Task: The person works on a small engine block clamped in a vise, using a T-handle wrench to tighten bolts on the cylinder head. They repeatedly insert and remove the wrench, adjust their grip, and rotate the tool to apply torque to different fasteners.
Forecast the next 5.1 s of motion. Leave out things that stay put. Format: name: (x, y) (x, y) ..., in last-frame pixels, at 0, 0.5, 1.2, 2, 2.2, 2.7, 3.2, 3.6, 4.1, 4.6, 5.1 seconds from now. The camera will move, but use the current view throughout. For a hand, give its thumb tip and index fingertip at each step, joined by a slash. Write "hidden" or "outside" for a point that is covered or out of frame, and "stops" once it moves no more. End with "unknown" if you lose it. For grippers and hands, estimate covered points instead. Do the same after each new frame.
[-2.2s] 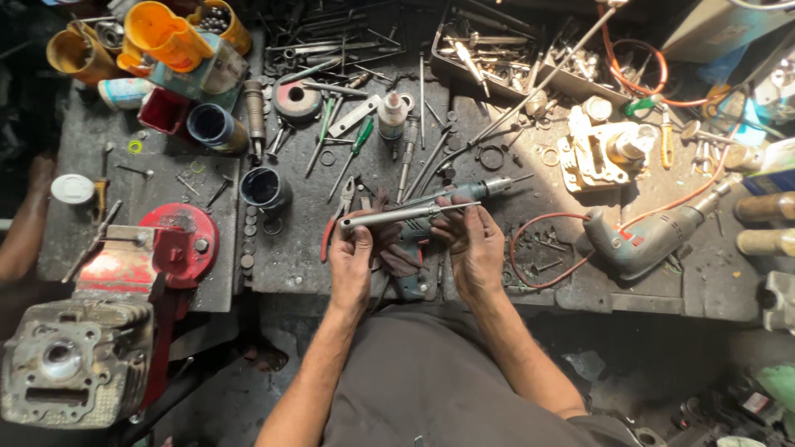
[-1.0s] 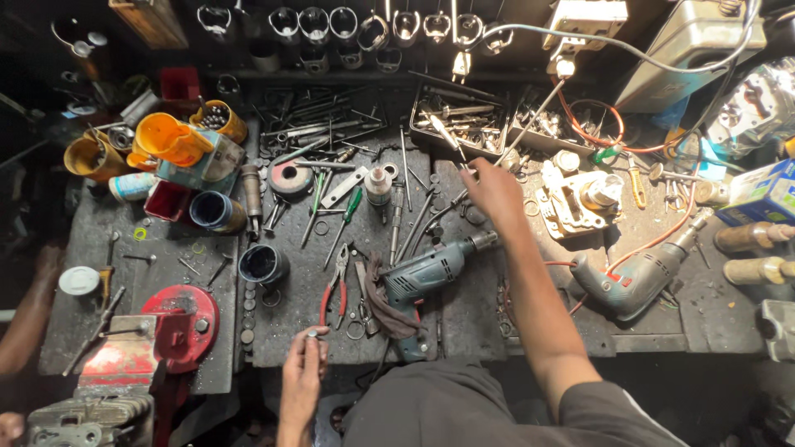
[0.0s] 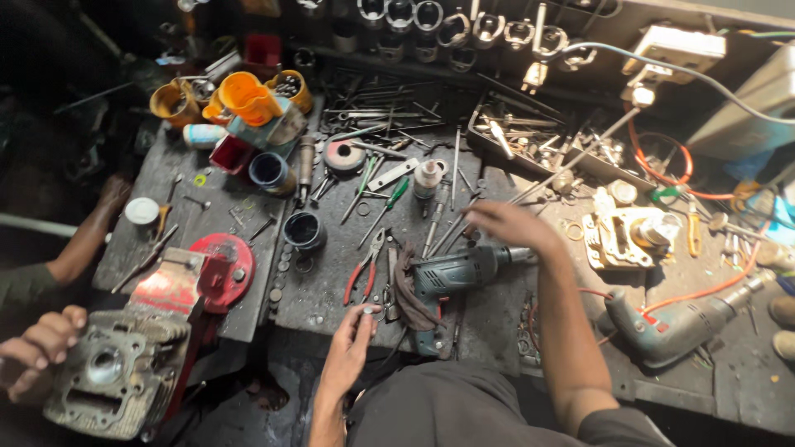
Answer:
steel wrench shaft with cross hole: (365, 315) (334, 335) (312, 368) (328, 358) (329, 359) (326, 356) (327, 359) (329, 351) (354, 289) (344, 292) (352, 298)
long dark metal file: hidden hidden hidden hidden hidden hidden (521, 188) (565, 208) (435, 284) (391, 307) (429, 278)
teal electric drill: (455, 271) (458, 275) (462, 273) (481, 283) (502, 303) (511, 317) stops
left hand: (371, 317)/(379, 310) (354, 326)/(325, 304) (345, 338)/(291, 318) (357, 334)/(304, 311) (356, 335)/(304, 313) (354, 335)/(302, 313) (353, 336)/(300, 315) (353, 333)/(304, 315) (357, 291)/(366, 276) (353, 290)/(348, 269) (365, 299)/(354, 277)
right hand: (467, 218)/(464, 217) (393, 301)/(388, 279) (394, 279)/(404, 265) (417, 282)/(419, 259) (457, 289)/(461, 263) (484, 270)/(486, 255) (505, 222)/(505, 205) (570, 207)/(578, 197) (433, 331)/(419, 324) (418, 341)/(403, 314) (447, 303)/(437, 301)

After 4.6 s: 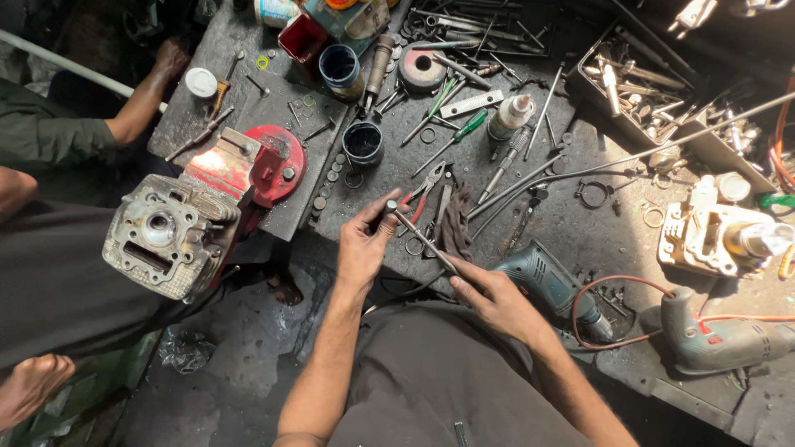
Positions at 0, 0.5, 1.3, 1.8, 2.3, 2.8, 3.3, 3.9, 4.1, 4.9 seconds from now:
steel wrench shaft with cross hole: (386, 214) (392, 222) (404, 230) (390, 235) (352, 254) (361, 271) (337, 284) (310, 301) (309, 313) (366, 293)
long dark metal file: (425, 241) (469, 222) outside (533, 38) stops
brown cloth rag: (455, 223) (455, 223) (455, 223) (455, 223) (455, 223) (455, 223) (462, 249) (412, 252) (434, 178) (434, 178)
left hand: (397, 215)/(396, 191) (405, 227)/(398, 201) (414, 234)/(414, 215) (400, 238)/(401, 218) (362, 256)/(359, 238) (369, 269)/(366, 253) (345, 284)/(343, 268) (317, 306)/(320, 287) (315, 318)/(320, 300) (375, 298)/(382, 281)
right hand: (452, 283)/(442, 253) (492, 253)/(479, 248) outside (639, 88)/(643, 73) (462, 74)/(462, 64) (447, 109)/(444, 95) (445, 258)/(420, 219) (411, 276)/(419, 238) (422, 290)/(433, 262) (505, 264)/(508, 252)

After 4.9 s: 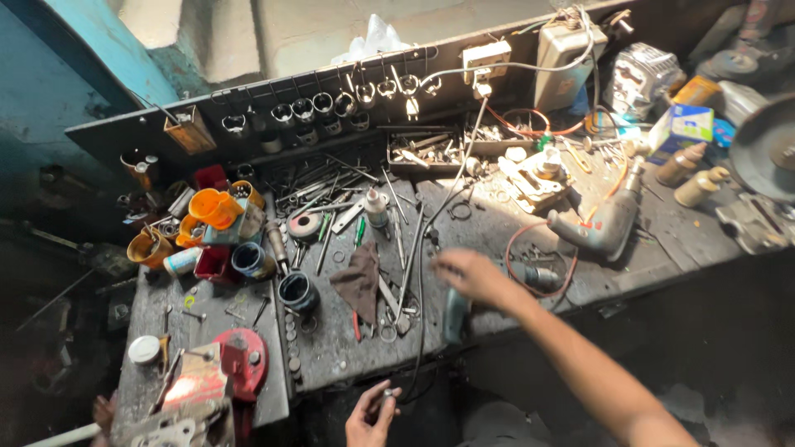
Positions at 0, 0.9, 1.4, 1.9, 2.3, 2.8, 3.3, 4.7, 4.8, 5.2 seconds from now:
steel wrench shaft with cross hole: (383, 397) (385, 304) (353, 307) (318, 310) (325, 325) hidden hidden hidden hidden hidden
thin steel crossbar rod: hidden hidden hidden (367, 287) (363, 314) (401, 291) hidden hidden hidden hidden
left hand: (392, 394)/(388, 377) (389, 308)/(382, 300) (357, 306)/(354, 295) (321, 312)/(317, 302) (338, 323)/(321, 316) (381, 333)/(356, 321) (487, 379)/(473, 353) unknown
right hand: (439, 274)/(434, 266) (425, 116)/(430, 119) (440, 133)/(442, 130) (400, 282)/(387, 277) (394, 308)/(379, 303) (402, 297)/(395, 295) (382, 331)/(376, 329) (422, 401)/(417, 394) (429, 387)/(423, 381) (429, 389)/(424, 384)

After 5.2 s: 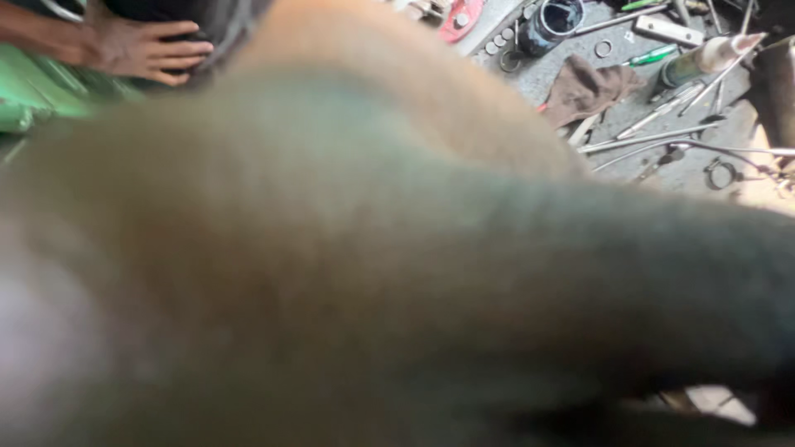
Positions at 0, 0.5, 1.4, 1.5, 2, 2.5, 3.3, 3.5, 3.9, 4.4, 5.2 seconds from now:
steel wrench shaft with cross hole: hidden (518, 172) (596, 73) (540, 52) outside outside outside outside outside (400, 8) outside
thin steel crossbar rod: hidden (523, 140) (625, 147) (596, 135) (434, 66) (457, 102) (453, 39) outside (432, 35) (382, 93) (409, 96)
left hand: (618, 342)/(608, 391) outside (355, 132)/(339, 112) (343, 114)/(330, 95) (309, 26)/(311, 15) (354, 2)/outside outside outside (369, 57)/(356, 74) outside (353, 29)/(343, 49)
right hand: (520, 211)/(519, 203) (527, 167)/(524, 159) (570, 107)/(577, 66) (529, 89)/(536, 43) (441, 19)/outside (463, 18)/(448, 6) outside outside outside (429, 68)/(432, 22) (429, 51)/(418, 1)

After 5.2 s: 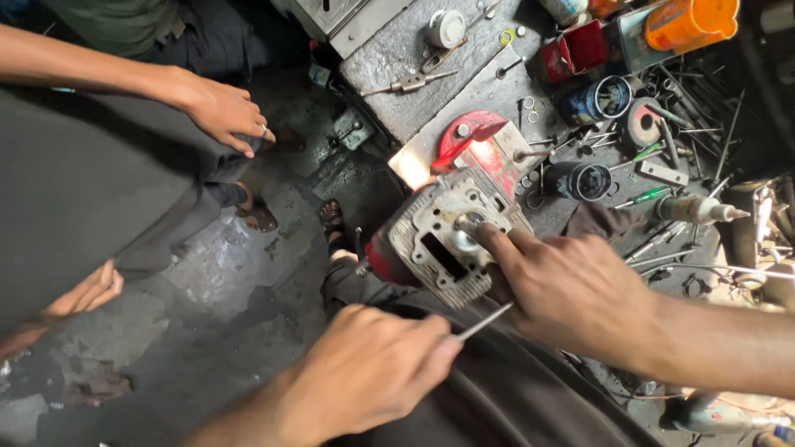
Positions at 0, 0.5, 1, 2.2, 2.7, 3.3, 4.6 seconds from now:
steel wrench shaft with cross hole: (482, 233) (513, 266) (521, 270) (485, 244) (556, 292) (491, 245) (474, 239)
thin steel crossbar rod: (487, 322) (653, 244) (529, 301) (485, 307) (663, 274) (524, 313) (598, 303)
left hand: (474, 336)/(448, 327) (658, 187)/(635, 154) (534, 331)/(496, 323) (511, 334)/(489, 301) (663, 254)/(658, 229) (507, 353)/(477, 329) (570, 325)/(475, 326)
right hand: (515, 294)/(495, 228) (538, 292)/(526, 244) (575, 309)/(540, 237) (521, 296)/(495, 234) (560, 314)/(546, 278) (536, 300)/(505, 229) (607, 293)/(623, 218)

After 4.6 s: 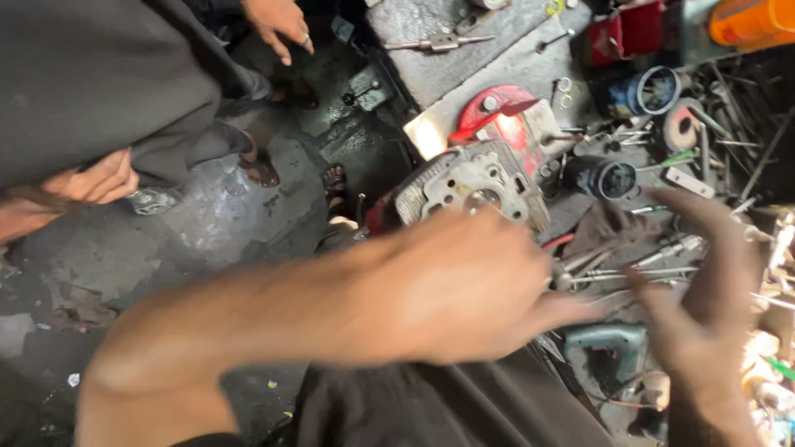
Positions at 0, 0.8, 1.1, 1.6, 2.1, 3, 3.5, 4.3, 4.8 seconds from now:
steel wrench shaft with cross hole: (484, 209) (561, 285) (545, 267) (522, 241) (532, 256) (565, 291) (497, 219) (541, 250) (502, 219)
thin steel crossbar rod: (602, 299) (588, 339) (558, 334) (492, 325) (577, 273) (584, 373) (499, 294) (599, 262) (467, 296)
left hand: (572, 316)/(468, 304) (655, 303)/(660, 288) (561, 306)/(479, 283) (477, 341)/(512, 317) (761, 245)/(697, 225) (690, 282)/(691, 284) (501, 310)/(470, 283) (744, 212)/(705, 197) (480, 326)/(486, 311)
right hand: (617, 289)/(653, 210) (569, 287)/(544, 263) (633, 265)/(694, 183) (570, 305)/(550, 253) (627, 274)/(609, 227) (577, 301)/(546, 269) (537, 288)/(534, 233) (600, 271)/(567, 234) (529, 282)/(526, 231)

